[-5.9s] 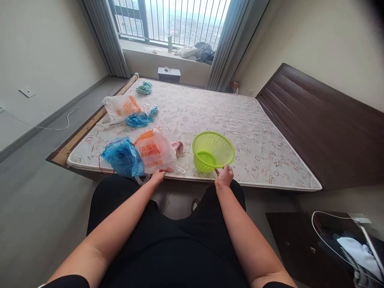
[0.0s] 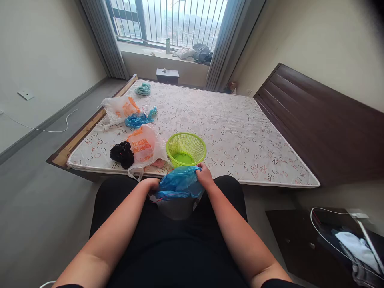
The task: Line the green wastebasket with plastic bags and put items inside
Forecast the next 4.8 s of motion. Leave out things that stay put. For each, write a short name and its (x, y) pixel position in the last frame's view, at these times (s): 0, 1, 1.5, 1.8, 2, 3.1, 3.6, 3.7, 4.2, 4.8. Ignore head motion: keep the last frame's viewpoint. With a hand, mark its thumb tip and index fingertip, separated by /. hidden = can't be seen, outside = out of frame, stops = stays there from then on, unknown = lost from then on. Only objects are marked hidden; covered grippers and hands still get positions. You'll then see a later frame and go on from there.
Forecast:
blue plastic bag with red drawstring: (179, 185) (177, 186) (176, 184) (176, 184) (175, 185) (189, 139) (189, 154) (189, 156) (190, 155) (183, 158)
right hand: (197, 170)/(196, 168) (188, 176)/(187, 173) (185, 180)/(187, 175) (183, 180)/(186, 175) (185, 179)/(185, 178) (207, 140)/(206, 138) (206, 146)/(204, 146) (206, 149)/(205, 148) (210, 150)/(209, 151) (209, 151)/(210, 150)

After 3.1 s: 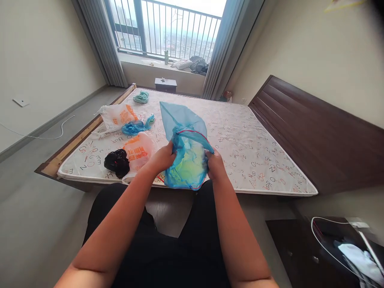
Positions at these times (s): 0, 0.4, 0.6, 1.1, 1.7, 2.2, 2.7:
green plastic wastebasket: (187, 166) (187, 166) (187, 166) (187, 166) (180, 159) (179, 168) (178, 179)
blue plastic bag with red drawstring: (185, 149) (186, 163) (186, 165) (188, 164) (180, 167) (178, 173) (178, 182)
left hand: (177, 152)/(178, 143) (176, 158)/(176, 149) (180, 158)/(176, 146) (173, 154)/(175, 149) (159, 161)/(157, 160) (158, 162)/(158, 160) (163, 164)/(161, 165)
right hand: (204, 150)/(203, 148) (203, 156)/(201, 155) (204, 158)/(202, 157) (207, 159)/(206, 159) (207, 160)/(207, 159) (203, 160)/(205, 157) (197, 163)/(197, 162)

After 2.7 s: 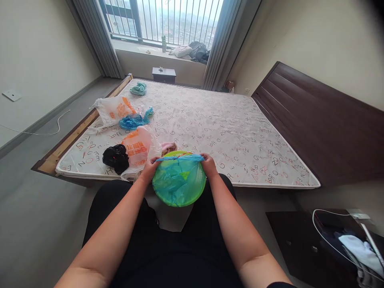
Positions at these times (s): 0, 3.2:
left hand: (163, 160)/(161, 160) (171, 164)/(177, 162)

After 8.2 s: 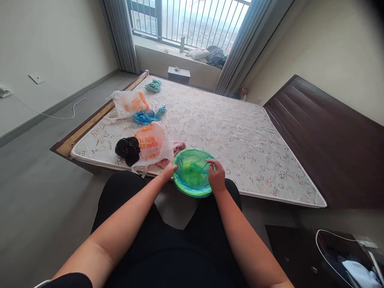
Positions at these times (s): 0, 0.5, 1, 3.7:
green plastic wastebasket: (194, 173) (197, 171) (197, 171) (204, 161)
blue plastic bag with red drawstring: (194, 171) (197, 170) (197, 169) (204, 159)
right hand: (210, 165)/(206, 160) (214, 165)/(212, 164) (214, 165)/(212, 164) (228, 173)/(228, 171)

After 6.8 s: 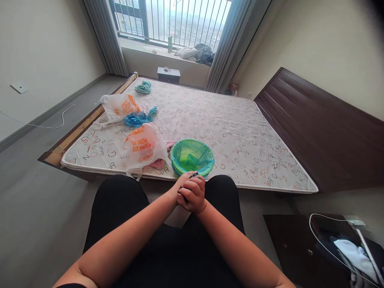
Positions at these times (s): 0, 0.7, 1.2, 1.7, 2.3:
crumpled black plastic bag: (193, 176) (192, 179) (193, 178) (189, 179) (183, 181)
left hand: (193, 179)/(194, 183) (197, 180)/(194, 174) (192, 173)/(198, 175) (194, 172)/(195, 182) (182, 160)/(179, 173)
right hand: (178, 194)/(179, 193) (200, 170)/(201, 165) (194, 185)/(197, 165) (193, 190)/(185, 176) (184, 187)/(185, 179)

